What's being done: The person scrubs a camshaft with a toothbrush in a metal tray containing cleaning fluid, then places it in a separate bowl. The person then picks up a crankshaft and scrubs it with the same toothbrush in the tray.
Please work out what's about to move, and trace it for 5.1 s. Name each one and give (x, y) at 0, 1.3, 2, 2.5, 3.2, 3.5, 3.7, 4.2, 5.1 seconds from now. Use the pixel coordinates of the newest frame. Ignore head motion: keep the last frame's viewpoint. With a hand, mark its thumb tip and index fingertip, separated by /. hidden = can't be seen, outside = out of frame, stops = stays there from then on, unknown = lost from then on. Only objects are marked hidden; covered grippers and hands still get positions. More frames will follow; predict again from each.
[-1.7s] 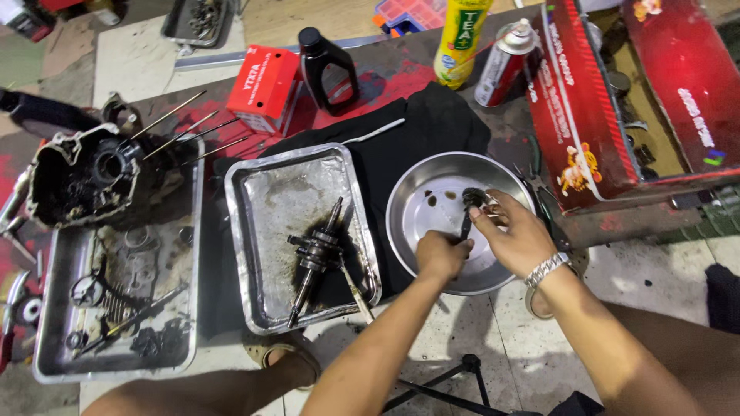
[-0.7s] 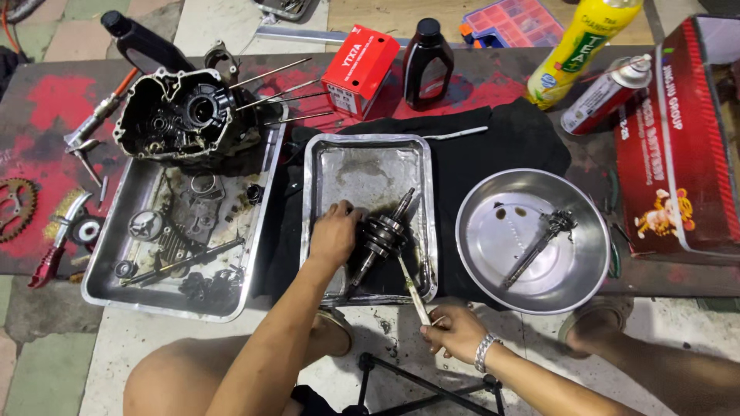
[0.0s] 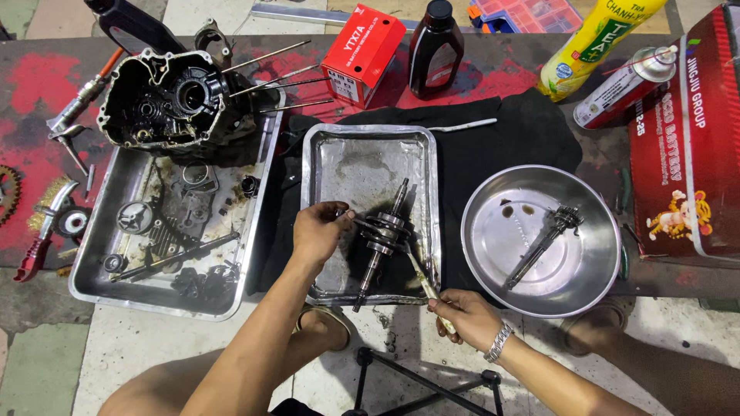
crankshaft with connecting rod: (387, 233) (392, 239) (395, 236) (397, 243) (399, 246) stops
green and white toothbrush: (429, 290) (435, 282) (445, 278) (443, 282) (444, 295) (434, 295) (427, 290) (427, 282) (441, 305)
left hand: (352, 215)/(347, 210) (373, 220)/(359, 225) (372, 209)/(360, 205) (381, 224)/(362, 218) (384, 223)/(364, 221) (386, 221)/(365, 218) stops
right hand: (430, 301)/(434, 316) (436, 306)/(446, 290) (441, 299)/(447, 282) (447, 306)/(449, 290) (446, 325)/(449, 297) (438, 328)/(443, 297) (437, 323)/(441, 292) (439, 314)/(445, 283) (450, 328)/(450, 296)

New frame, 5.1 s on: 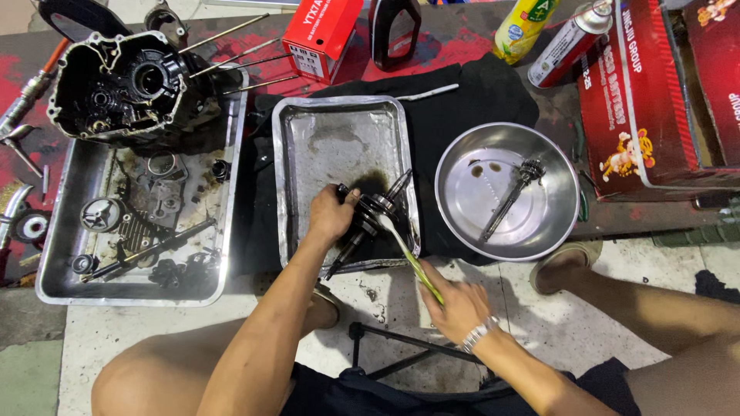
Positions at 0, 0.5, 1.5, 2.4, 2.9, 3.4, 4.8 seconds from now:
green and white toothbrush: (412, 259) (403, 249) (413, 242) (411, 247) (414, 252) (403, 264) (409, 245)
left hand: (357, 190)/(339, 191) (359, 190)/(341, 192) (362, 192)/(342, 193) (351, 213)/(343, 209) (367, 246)/(352, 227) (377, 251)/(359, 228) (379, 248)/(356, 233)
right hand: (424, 285)/(422, 257) (416, 278)/(414, 249) (435, 271)/(431, 241) (433, 284)/(430, 248) (434, 283)/(432, 255) (405, 285)/(406, 273) (446, 281)/(430, 246)

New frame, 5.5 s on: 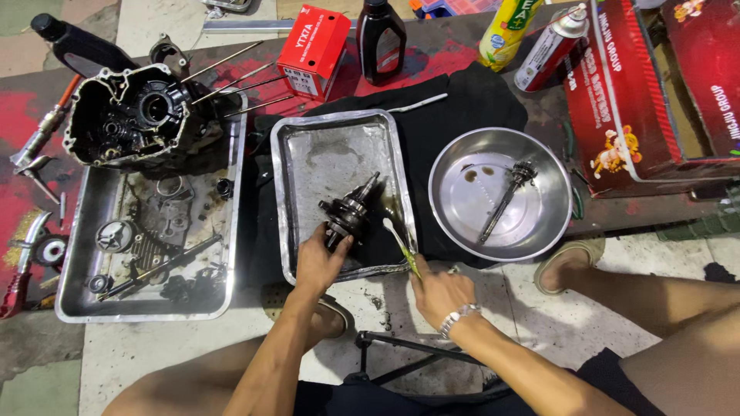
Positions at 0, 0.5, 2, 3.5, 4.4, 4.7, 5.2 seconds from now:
crankshaft with connecting rod: (347, 220) (356, 220) (352, 214) (357, 213) stops
green and white toothbrush: (405, 251) (383, 266) (388, 250) (391, 216) (383, 199) (375, 191) (379, 203)
right hand: (415, 276)/(420, 253) (402, 294)/(398, 260) (404, 274)/(394, 245) (419, 234)/(390, 207) (405, 207)/(378, 192) (389, 195)/(383, 189) (394, 213)/(377, 195)

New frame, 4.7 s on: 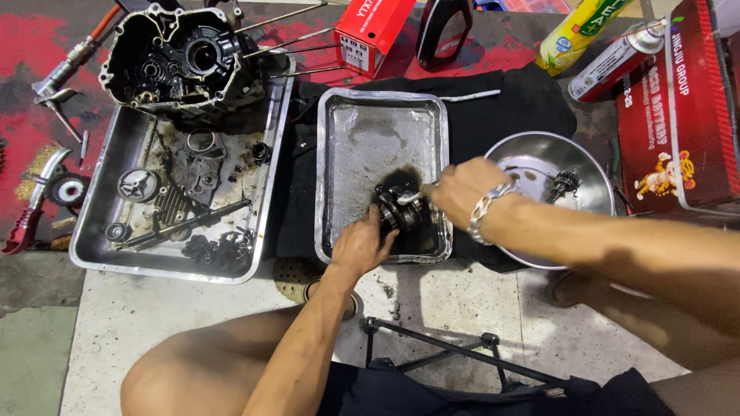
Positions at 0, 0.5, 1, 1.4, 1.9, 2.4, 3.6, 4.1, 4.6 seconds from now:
green and white toothbrush: (429, 191) (430, 204) (433, 228) (427, 223) (419, 260) (430, 244) (427, 222) (423, 214) (421, 220)
left hand: (394, 232)/(370, 205) (392, 233)/(369, 204) (391, 230)/(369, 208) (392, 233)/(370, 214) (388, 232)/(367, 208) (386, 228)/(368, 208) (384, 223)/(364, 208) stops
right hand: (444, 197)/(436, 190) (446, 216)/(429, 195) (475, 261)/(449, 226) (437, 245)/(433, 219) (425, 279)/(424, 252) (440, 273)/(439, 245) (435, 253)/(436, 221) (436, 246)/(433, 211) (434, 257)/(430, 227)

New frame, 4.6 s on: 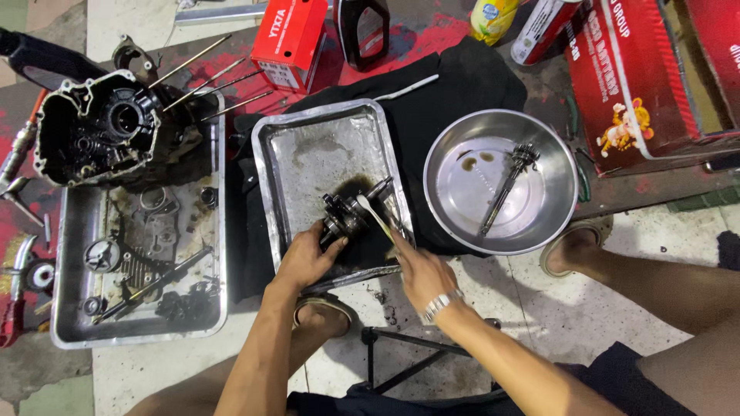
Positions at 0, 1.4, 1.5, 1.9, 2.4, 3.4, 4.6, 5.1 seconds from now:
crankshaft with connecting rod: (348, 214) (346, 211) (346, 211) (343, 207) (336, 204) (341, 207) (346, 209) (348, 207)
green and white toothbrush: (384, 226) (386, 218) (389, 209) (377, 213) (388, 236) (392, 238) (367, 213) (376, 216)
left hand: (343, 241)/(325, 232) (343, 237)/(331, 232) (341, 236)/(331, 237) (331, 222)/(329, 238) (323, 213)/(335, 233) (335, 224)/(330, 231) stops
right hand: (405, 262)/(396, 231) (407, 247)/(396, 215) (411, 238)/(401, 207) (394, 241)/(383, 209) (396, 263)/(394, 232) (405, 262)/(398, 227) (404, 241)/(375, 209) (398, 240)/(383, 209)

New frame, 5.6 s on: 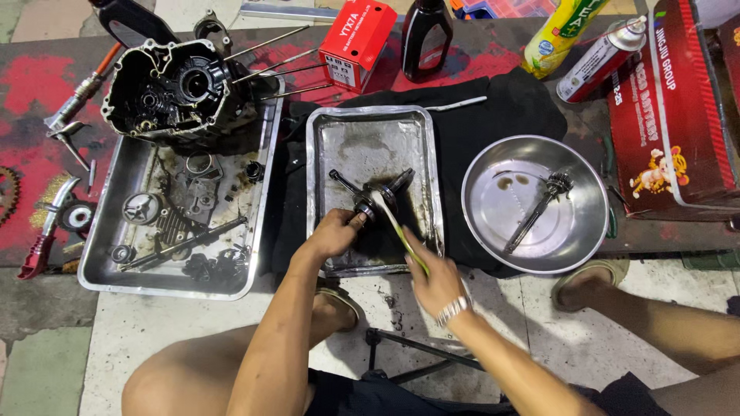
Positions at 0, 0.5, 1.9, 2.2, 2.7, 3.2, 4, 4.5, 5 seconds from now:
crankshaft with connecting rod: (377, 202) (378, 204) (368, 205) (384, 212) (388, 214) (390, 214) (389, 196) (381, 194) (388, 197)
green and white toothbrush: (400, 232) (391, 235) (413, 259) (416, 264) (424, 264) (424, 262) (412, 252) (370, 249) (352, 257)
left hand: (365, 217)/(358, 227) (369, 217)/(360, 223) (364, 221)/(366, 236) (359, 238)/(357, 232) (354, 240)/(352, 235) (368, 283)/(353, 268) (361, 251)/(351, 245) (332, 236)/(330, 234) (330, 239)/(336, 236)
right hand: (412, 262)/(410, 233) (407, 265)/(402, 233) (419, 280)/(420, 253) (418, 281)/(420, 255) (426, 280)/(427, 255) (426, 280)/(428, 254) (421, 283)/(420, 252) (387, 279)/(379, 246) (374, 288)/(360, 255)

